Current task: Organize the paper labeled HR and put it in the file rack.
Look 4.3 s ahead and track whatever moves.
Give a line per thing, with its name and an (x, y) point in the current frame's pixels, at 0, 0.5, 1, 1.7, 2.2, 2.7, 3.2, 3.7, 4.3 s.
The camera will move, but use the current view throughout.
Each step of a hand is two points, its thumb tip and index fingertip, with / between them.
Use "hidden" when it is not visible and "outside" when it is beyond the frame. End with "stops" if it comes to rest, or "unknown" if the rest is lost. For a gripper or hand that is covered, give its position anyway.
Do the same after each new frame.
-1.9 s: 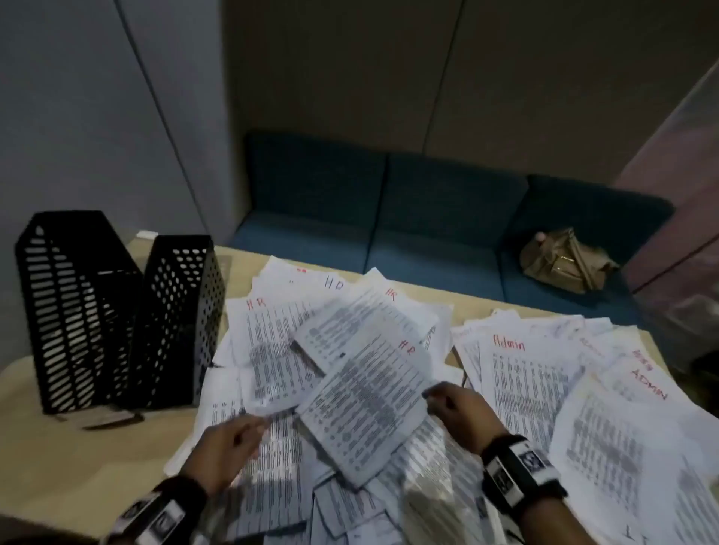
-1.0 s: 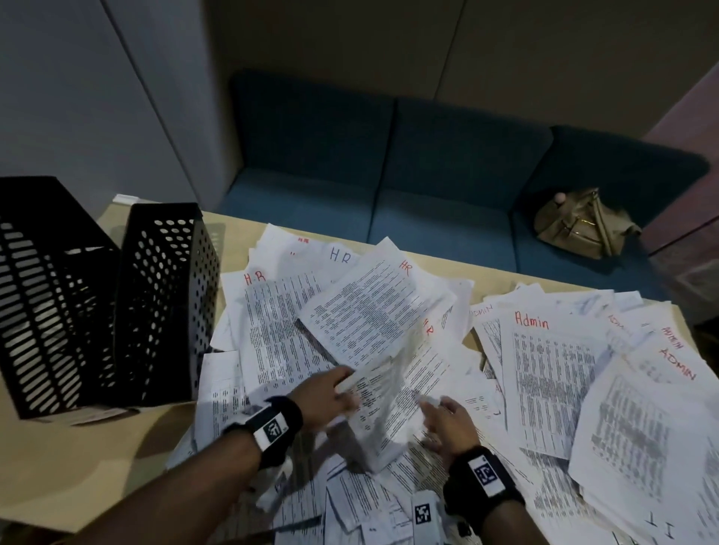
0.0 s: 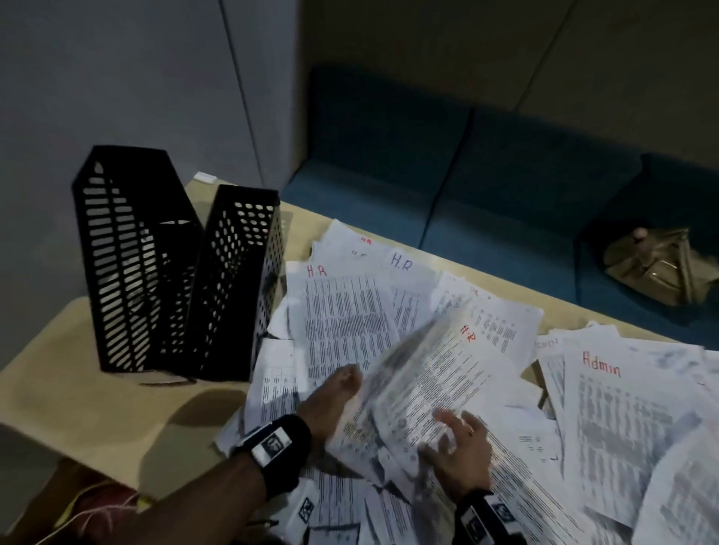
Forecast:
stack of HR papers: (404, 393) (431, 405) (389, 396) (358, 423) (354, 409) (346, 388) (369, 396) (335, 437) (334, 454)
bunch of sheets with red HR label: hidden hidden hidden hidden hidden (423, 457) (423, 457) (445, 446) (467, 360)
left hand: (370, 369)/(368, 367) (377, 413)/(389, 383) (361, 375)/(365, 352) (343, 359)/(339, 353) (341, 352)/(335, 340) (332, 331)/(329, 318) (350, 345)/(352, 332) (314, 365)/(309, 356) (320, 377)/(314, 366)
right hand: (419, 446)/(431, 416) (478, 401)/(487, 399) (424, 379)/(433, 363) (409, 380)/(431, 363) (410, 363)/(424, 344) (399, 348)/(393, 362) (424, 350)/(424, 337) (450, 446)/(480, 404) (510, 316)/(512, 327)

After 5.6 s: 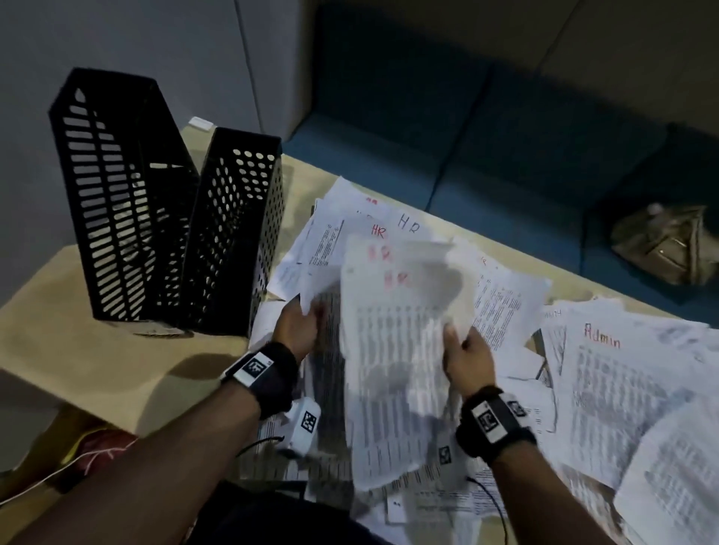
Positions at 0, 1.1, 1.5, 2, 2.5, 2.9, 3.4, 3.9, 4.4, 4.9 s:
stack of HR papers: (326, 376) (295, 410) (295, 410) (322, 393) (311, 393) (366, 343) (391, 312) (449, 329) (399, 385) (387, 418)
bunch of sheets with red HR label: (399, 365) (372, 414) (381, 413) (449, 353) (449, 367) (478, 379) (497, 380) (491, 406) hidden hidden
printed sheet with red HR label: (365, 230) (365, 230) (365, 230) (365, 230) (365, 230) (365, 230) (387, 308) hidden hidden hidden
left hand: (319, 300)/(325, 297) (341, 338)/(353, 318) (352, 341)/(350, 322) (314, 360)/(320, 337) (278, 373)/(250, 360) (342, 290)/(335, 293) (352, 277)/(348, 274) (388, 265)/(397, 264) (363, 331)/(357, 326) (368, 330)/(361, 278)
right hand: (447, 322)/(449, 337) (402, 329)/(401, 311) (437, 302)/(432, 307) (483, 348)/(485, 351) (485, 359)/(486, 372) (510, 374)/(514, 376) (529, 381)/(531, 396) (507, 362)/(506, 366) (448, 364)/(437, 374) (435, 370)/(471, 330)

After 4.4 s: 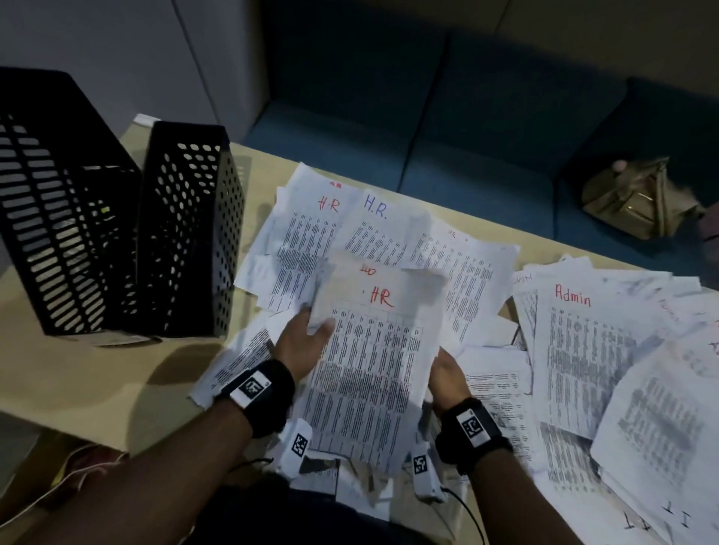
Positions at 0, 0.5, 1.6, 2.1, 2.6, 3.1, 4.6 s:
stack of HR papers: (368, 365) (358, 399) (332, 407) (325, 385) (324, 386) (327, 359) (339, 395)
faintly printed HR sheets: hidden hidden (393, 307) (457, 342) (426, 342) (460, 263) (350, 389)
left hand: (332, 317)/(328, 312) (337, 315)/(325, 263) (305, 345)/(305, 334) (292, 327)/(286, 325) (292, 332)/(283, 316) (290, 310)/(286, 306) (311, 339)/(310, 317)
right hand: (421, 340)/(410, 350) (408, 346)/(442, 304) (432, 315)/(438, 307) (497, 370)/(542, 330) (436, 296)/(448, 291) (507, 250)/(510, 252) (424, 283)/(415, 285)

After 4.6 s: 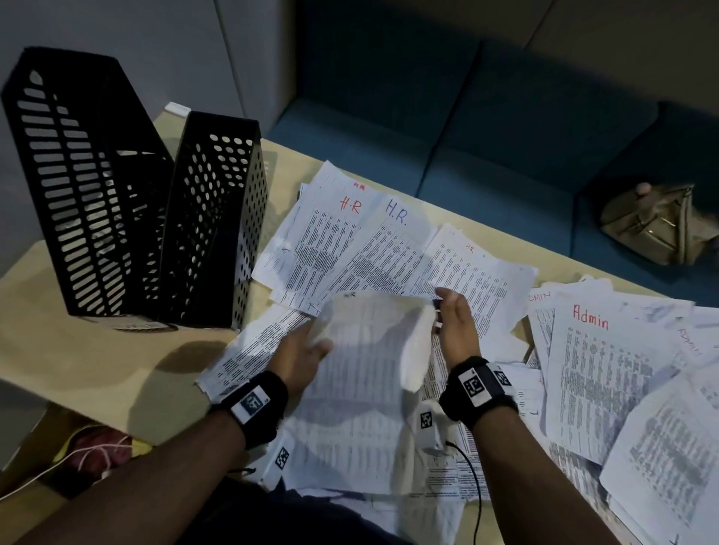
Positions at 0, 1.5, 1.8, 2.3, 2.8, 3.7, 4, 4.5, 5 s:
stack of HR papers: (354, 399) (335, 375) (340, 383) (363, 395) (360, 407) (333, 382) (331, 379) (328, 382) (327, 388)
sheets with red H-R label: (481, 283) (464, 288) (378, 361) (363, 395) hidden hidden hidden hidden hidden
creased sheets with red HR label: hidden (457, 460) (457, 460) (457, 460) (457, 460) (460, 387) (466, 404) (469, 399) (406, 363)
left hand: (326, 340)/(327, 317) (307, 320)/(308, 308) (314, 303)/(316, 308) (329, 347)/(338, 286) (342, 331)/(344, 298) (284, 327)/(290, 301) (279, 327)/(286, 305) (280, 327)/(285, 303) (307, 318)/(306, 299)
right hand: (444, 293)/(434, 294) (532, 255)/(526, 265) (431, 309)/(433, 335) (410, 310)/(430, 283) (391, 319)/(396, 309) (489, 358)/(492, 345) (487, 381)/(499, 360) (495, 343)/(510, 340) (410, 279)/(425, 259)

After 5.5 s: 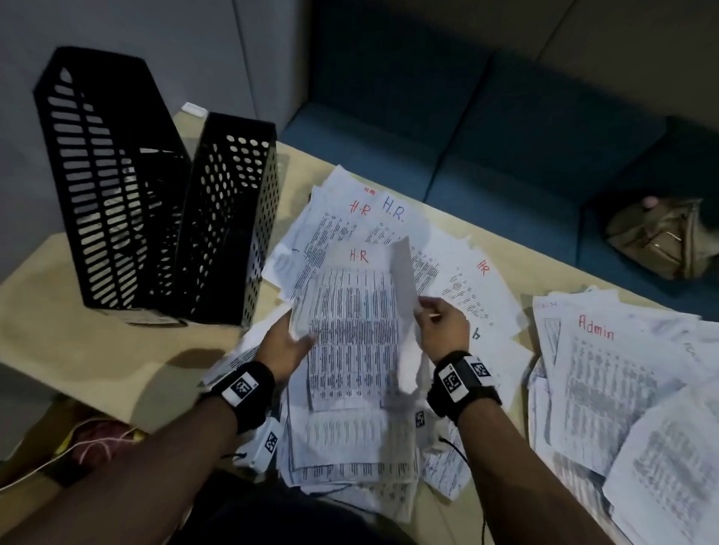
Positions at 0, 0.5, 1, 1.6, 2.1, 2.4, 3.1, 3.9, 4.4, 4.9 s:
stack of HR papers: (351, 382) (359, 391) (358, 408) (360, 413) (355, 414) (341, 396) (346, 402) (347, 391) (354, 387) (362, 408)
creased sheets with red HR label: (357, 331) (362, 390) hidden hidden hidden hidden hidden hidden hidden hidden
sheets with blue H.R. label: (399, 236) (399, 236) (399, 236) (399, 236) (399, 236) (399, 236) (494, 348) (570, 207) (367, 360) (368, 396)
left hand: (324, 326)/(307, 305) (325, 333)/(322, 296) (345, 328)/(365, 301) (355, 326)/(375, 305) (336, 352)/(333, 339) (317, 340)/(313, 322) (311, 350)/(316, 334) (320, 328)/(321, 318) (325, 294)/(314, 292) (338, 359)/(337, 316)
right hand: (419, 305)/(418, 298) (410, 323)/(443, 292) (396, 327)/(405, 301) (371, 333)/(375, 297) (428, 303)/(419, 328) (412, 297)/(437, 301) (515, 385)/(525, 388) (611, 221)/(621, 210) (400, 368)/(418, 320) (399, 319)/(403, 295)

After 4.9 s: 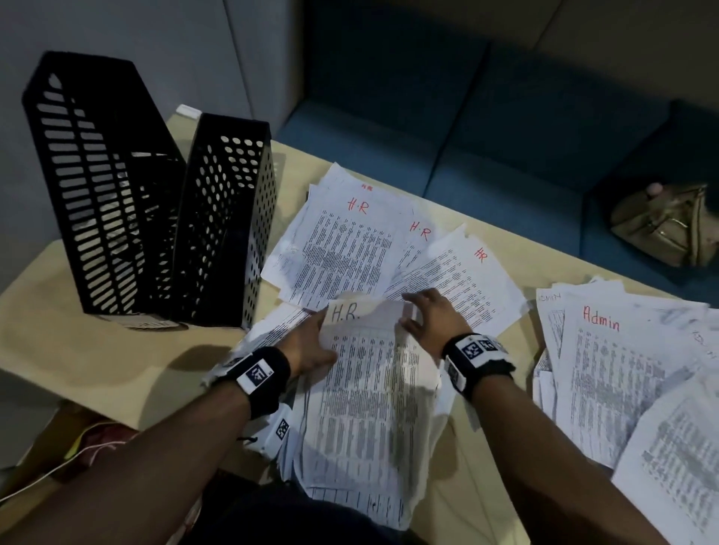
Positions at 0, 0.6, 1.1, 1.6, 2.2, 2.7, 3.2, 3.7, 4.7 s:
stack of HR papers: (365, 407) (370, 411) (365, 417) (360, 399) (358, 396) (356, 394) (355, 394) (365, 412) (383, 351)
sheets with blue H.R. label: (365, 399) (369, 409) (364, 414) hidden hidden hidden hidden hidden hidden
sheets with large red HR label: (461, 287) (461, 287) (461, 287) (445, 357) (459, 323) (552, 208) (360, 386) hidden hidden
left hand: (340, 358)/(338, 315) (350, 335)/(372, 295) (344, 337)/(349, 330) (322, 328)/(320, 313) (328, 328)/(323, 308) (322, 325)/(319, 308) (324, 302)/(313, 295) (348, 337)/(362, 306) (343, 309)/(343, 303)
right hand: (400, 316)/(404, 292) (418, 338)/(437, 317) (421, 307)/(418, 303) (447, 352)/(448, 356) (483, 327)/(494, 326) (617, 221)/(689, 208) (399, 333)/(407, 352) (377, 326)/(389, 305) (422, 335)/(426, 323)

